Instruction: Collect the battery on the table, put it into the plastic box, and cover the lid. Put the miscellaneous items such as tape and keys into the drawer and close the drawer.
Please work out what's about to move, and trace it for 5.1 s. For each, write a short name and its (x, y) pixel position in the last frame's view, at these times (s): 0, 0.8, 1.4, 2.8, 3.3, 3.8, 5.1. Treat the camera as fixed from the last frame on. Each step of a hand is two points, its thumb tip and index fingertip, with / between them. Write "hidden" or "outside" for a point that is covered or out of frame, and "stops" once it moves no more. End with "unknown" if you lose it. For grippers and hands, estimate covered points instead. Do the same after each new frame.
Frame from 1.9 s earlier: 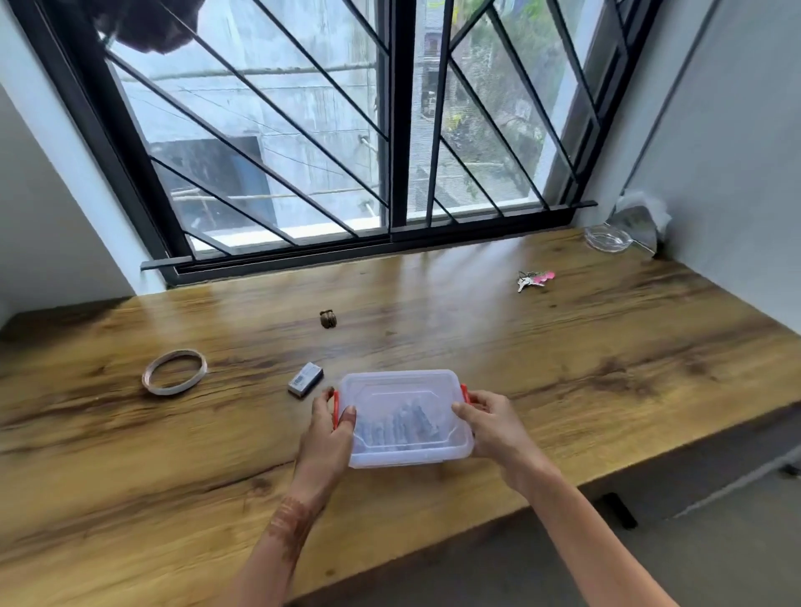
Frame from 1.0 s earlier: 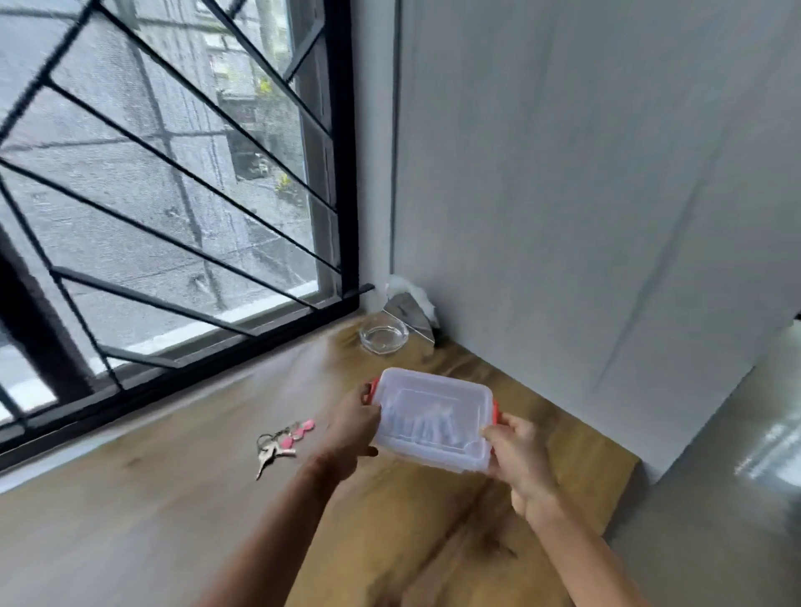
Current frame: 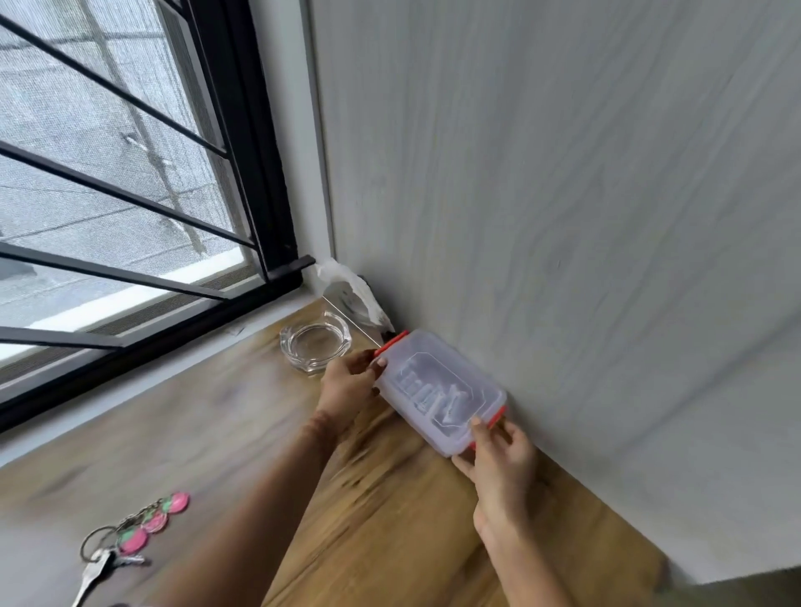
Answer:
clear plastic box with red latches: (439, 392) (437, 392) (407, 400) stops
left hand: (385, 361)/(387, 357) (304, 460)/(318, 457) outside unknown
right hand: (472, 415)/(481, 404) (440, 446)/(462, 428) outside unknown

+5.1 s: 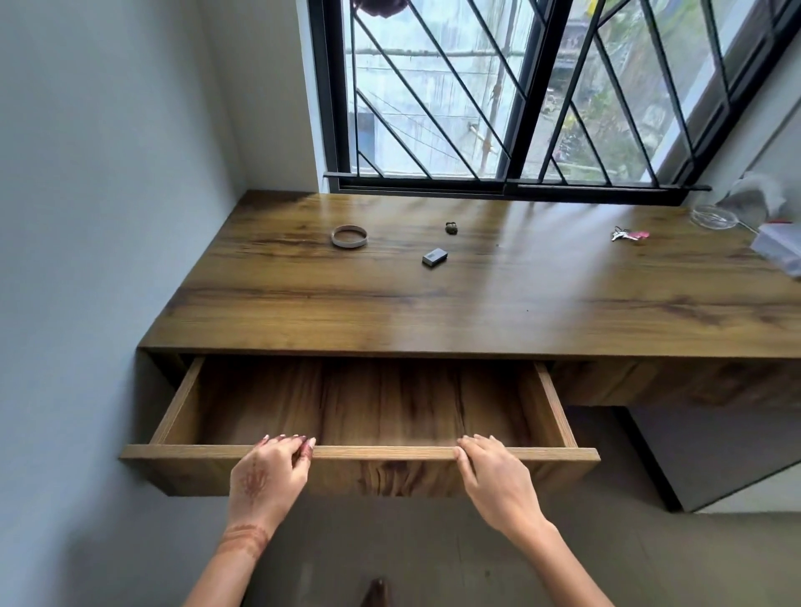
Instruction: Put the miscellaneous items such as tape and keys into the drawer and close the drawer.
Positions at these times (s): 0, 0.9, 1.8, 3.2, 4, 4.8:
thin roll of tape: (349, 237) (349, 237) (349, 237) (411, 357) (420, 456) hidden
small grey-white matchbox: (434, 258) (434, 258) (434, 258) (453, 362) (482, 456) hidden
wooden drawer: (365, 426) (359, 463) (366, 445) stops
left hand: (309, 466)/(303, 461) (302, 527)/(286, 544) (337, 317)/(331, 325) (405, 371)/(394, 373) (417, 499)/(405, 463) (457, 237)/(453, 221)
right hand: (459, 447)/(457, 446) (454, 513)/(465, 525) (426, 317)/(435, 334) (438, 373)/(449, 340) (482, 455)/(477, 418) (583, 252)/(593, 246)

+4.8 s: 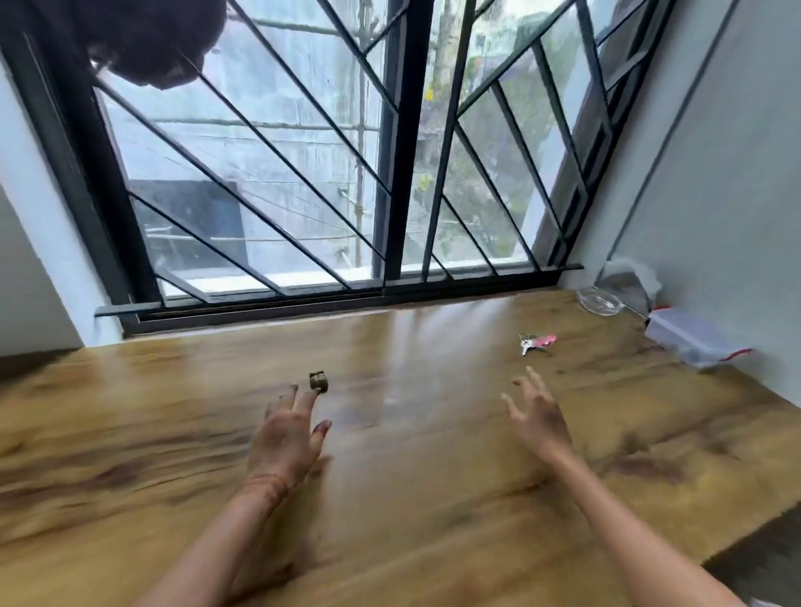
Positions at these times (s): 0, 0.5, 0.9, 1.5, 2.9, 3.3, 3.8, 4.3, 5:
small dark hair clip: (318, 382) (329, 379) (317, 402) outside outside hidden hidden hidden hidden
keys with pink keychain: (537, 343) (539, 340) (502, 359) outside outside outside outside outside hidden
left hand: (326, 414)/(317, 383) (326, 386)/(327, 374) (320, 411)/(325, 388) outside outside unknown
right hand: (506, 399)/(514, 384) (516, 348)/(520, 345) (508, 368)/(505, 370) outside outside unknown

